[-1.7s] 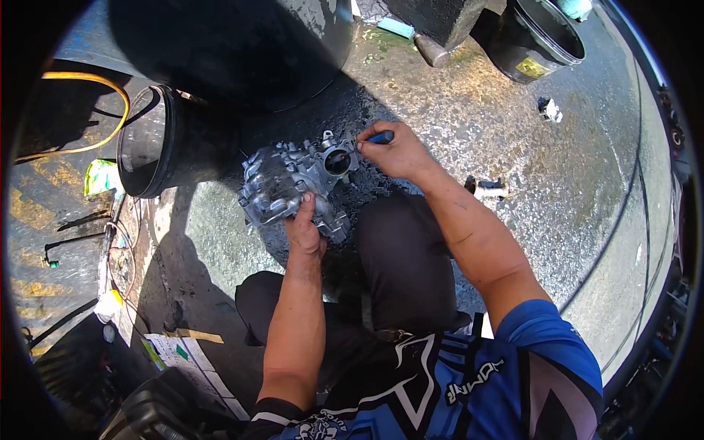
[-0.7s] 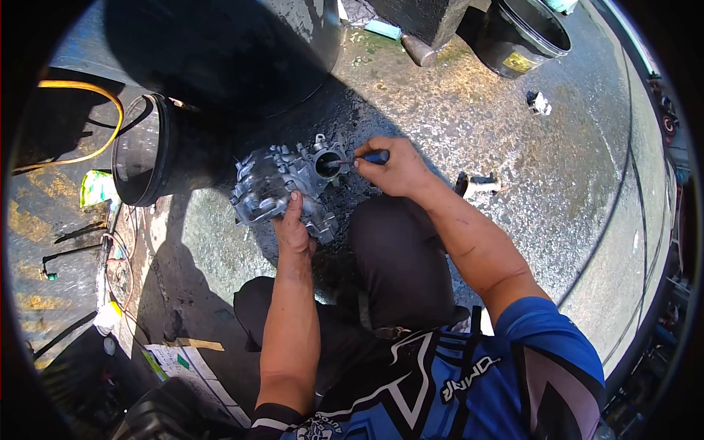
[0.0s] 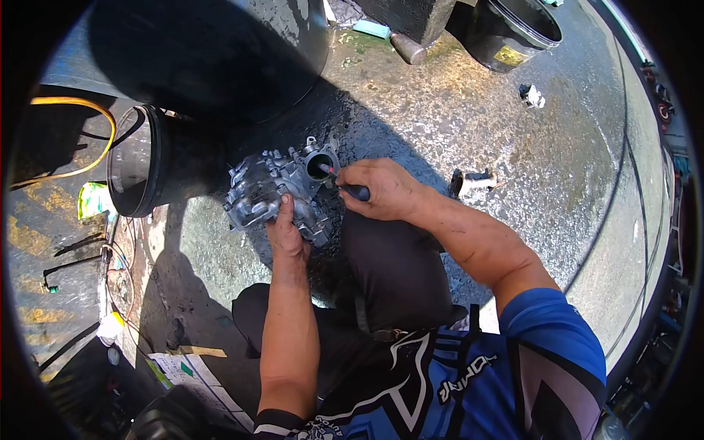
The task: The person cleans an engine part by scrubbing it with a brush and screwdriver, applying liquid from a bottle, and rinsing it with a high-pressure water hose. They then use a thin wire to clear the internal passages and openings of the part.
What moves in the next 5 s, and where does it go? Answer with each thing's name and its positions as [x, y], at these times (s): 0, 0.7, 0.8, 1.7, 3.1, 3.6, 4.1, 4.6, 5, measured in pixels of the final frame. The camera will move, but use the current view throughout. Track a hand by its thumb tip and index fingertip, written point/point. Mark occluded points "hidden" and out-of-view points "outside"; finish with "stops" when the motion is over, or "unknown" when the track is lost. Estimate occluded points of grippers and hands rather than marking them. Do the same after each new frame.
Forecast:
silver metal intake manifold: [277, 192] [277, 190] [278, 191] [286, 191] [266, 205] [206, 227] [195, 250] [213, 257] [203, 258]
long blue-handled screwdriver with rag tip: [340, 181] [332, 169] [337, 171] [344, 149] [400, 147] [422, 131] [410, 151] [399, 160] [402, 158]
left hand: [282, 195]/[284, 186] [289, 192]/[287, 181] [287, 193]/[286, 182] [285, 202]/[289, 192] [289, 207]/[279, 199] [156, 269]/[172, 250] [185, 308]/[191, 295] [220, 311]/[228, 304] [188, 288]/[195, 289]
right hand: [347, 194]/[344, 182] [337, 179]/[337, 168] [339, 179]/[339, 166] [340, 153]/[342, 153] [436, 136]/[426, 126] [440, 138]/[442, 131] [423, 152]/[425, 146] [415, 161]/[416, 152] [419, 160]/[420, 152]

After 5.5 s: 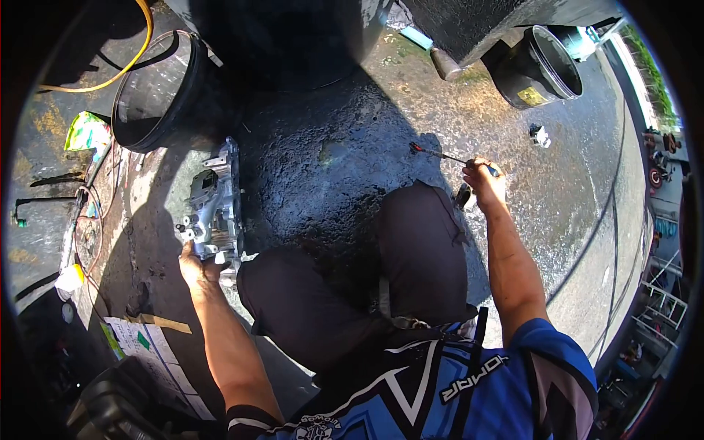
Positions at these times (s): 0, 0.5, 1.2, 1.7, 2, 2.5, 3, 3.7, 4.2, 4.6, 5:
silver metal intake manifold: [217, 207] [232, 195] [248, 162] [257, 167] [255, 168] [255, 173] [259, 184] [259, 186] [256, 185] [258, 181] [259, 177]
long blue-handled screwdriver with rag tip: [455, 159] [455, 162] [451, 166] [369, 151] [339, 159] [309, 198] [316, 213] [321, 217] [318, 219] [326, 221] [319, 214]
left hand: [188, 238]/[197, 229] [194, 224]/[203, 216] [194, 176]/[207, 179] [195, 185]/[209, 186] [196, 185]/[207, 190] [197, 190]/[210, 194] [207, 200]/[218, 204] [221, 204]/[233, 207] [219, 201]/[228, 203] stops
right hand: [478, 162]/[475, 159] [473, 172]/[472, 166] [479, 188]/[475, 178] [415, 151]/[408, 144] [380, 158]/[375, 153] [347, 227]/[337, 202] [353, 233]/[344, 212] [347, 238]/[338, 217] [345, 243]/[335, 221] [345, 244]/[337, 224] [345, 237]/[334, 216]

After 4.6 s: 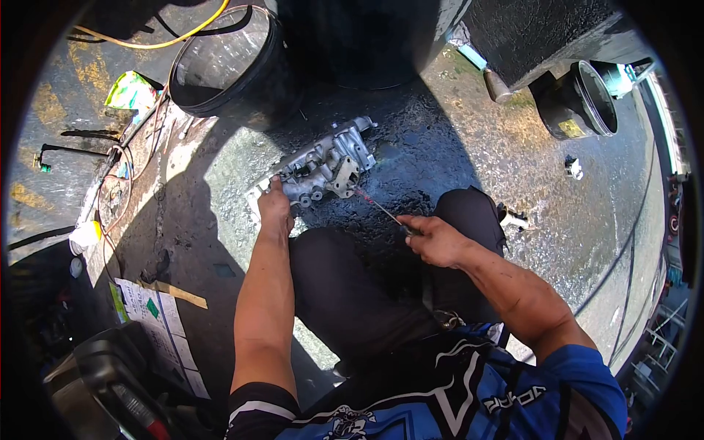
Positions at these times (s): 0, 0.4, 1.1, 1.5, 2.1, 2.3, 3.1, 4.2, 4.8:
silver metal intake manifold: [317, 166] [319, 163] [320, 163] [322, 166] [320, 162] [321, 161] [319, 161] [324, 162] [331, 160]
long blue-handled screwdriver with rag tip: [387, 213] [382, 205] [379, 203] [394, 201] [387, 203] [381, 198] [382, 198] [404, 209] [390, 195]
left hand: [274, 177]/[283, 180] [276, 175]/[284, 181] [278, 169]/[290, 174] [278, 171]/[287, 180] [279, 166]/[289, 177] [281, 166]/[292, 175] [280, 167]/[289, 182] [283, 161]/[295, 176] [283, 159]/[297, 171]
right hand: [404, 238]/[396, 218] [405, 231]/[394, 211] [397, 230]/[391, 210] [415, 224]/[403, 204] [406, 233]/[398, 210] [398, 224]/[392, 203] [400, 226]/[394, 200] [412, 230]/[403, 208] [418, 229]/[409, 218]

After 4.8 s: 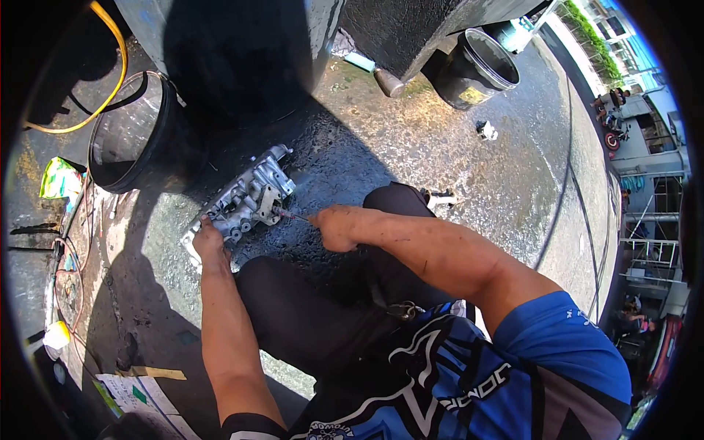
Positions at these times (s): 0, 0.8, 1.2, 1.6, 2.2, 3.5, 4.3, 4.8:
silver metal intake manifold: [244, 202] [244, 198] [243, 198] [242, 202] [244, 195] [230, 184] [231, 178] [264, 156]
long blue-handled screwdriver with rag tip: [301, 218] [307, 215] [300, 217] [323, 223] [322, 204] [424, 169] [440, 185] [440, 185]
left hand: [201, 214]/[218, 222] [202, 212]/[218, 221] [203, 213]/[217, 219] [201, 213]/[217, 223] [199, 210]/[209, 216] [181, 190]/[193, 190] [178, 186]/[187, 189] [217, 150]/[224, 159]
right hand: [336, 240]/[326, 233] [330, 233]/[312, 214] [330, 240]/[316, 230] [333, 240]/[314, 226] [341, 217]/[323, 208] [430, 199]/[430, 185] [426, 227]/[436, 210] [426, 236]/[435, 221]

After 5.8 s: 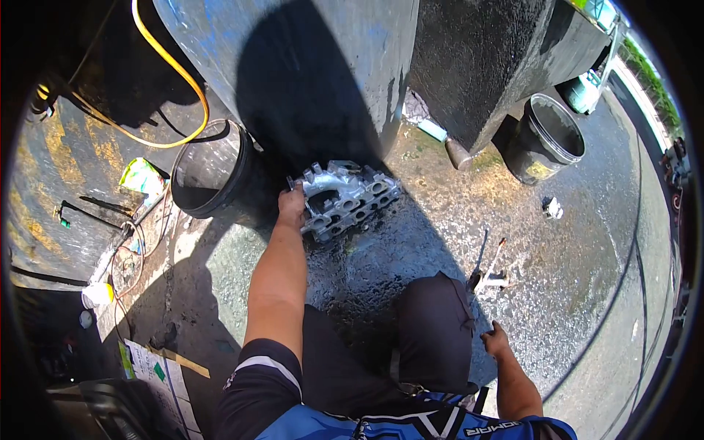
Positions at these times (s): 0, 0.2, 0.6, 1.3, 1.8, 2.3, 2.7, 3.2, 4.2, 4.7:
silver metal intake manifold: [345, 198] [340, 202] [331, 201] stops
yellow pressure hose with spray nozzle: [206, 114] [206, 114] [206, 114] [170, 11] outside [199, 6] [176, 26] [160, 41] [173, 34] [169, 43]
left hand: [299, 181]/[297, 185] [280, 184]/[278, 190] [209, 231]/[213, 239] unknown
right hand: [481, 335]/[494, 320] [484, 323]/[501, 308] [501, 280]/[512, 259] [554, 19]/[537, 18] unknown

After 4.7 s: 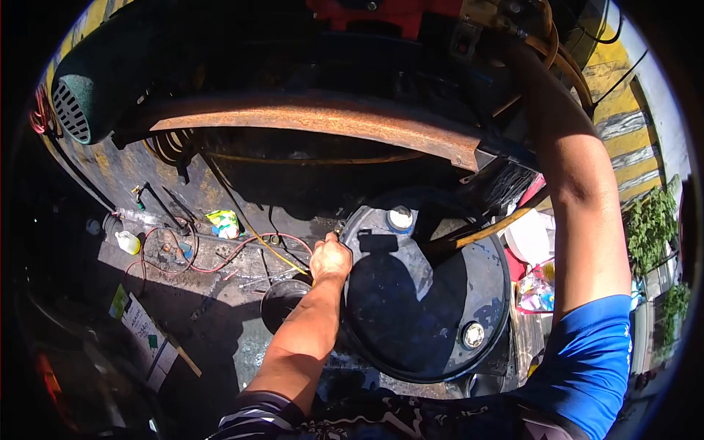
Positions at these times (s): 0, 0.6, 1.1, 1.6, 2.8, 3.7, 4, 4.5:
yellow pressure hose with spray nozzle: [320, 262] [299, 269] [294, 345] [273, 373] [217, 430] [221, 434] [223, 437] [230, 431]
left hand: [336, 245]/[333, 241] [313, 254]/[313, 253] [276, 337]/[283, 319] [288, 332]/[295, 350] [208, 416]/[210, 408] [200, 377]/[203, 368] [202, 375]/[205, 368] [205, 374]/[208, 368]
right hand: [484, 45]/[481, 34] [352, 405]/[366, 375] [263, 371]/[280, 359] [256, 384]/[275, 381] outside outside outside outside

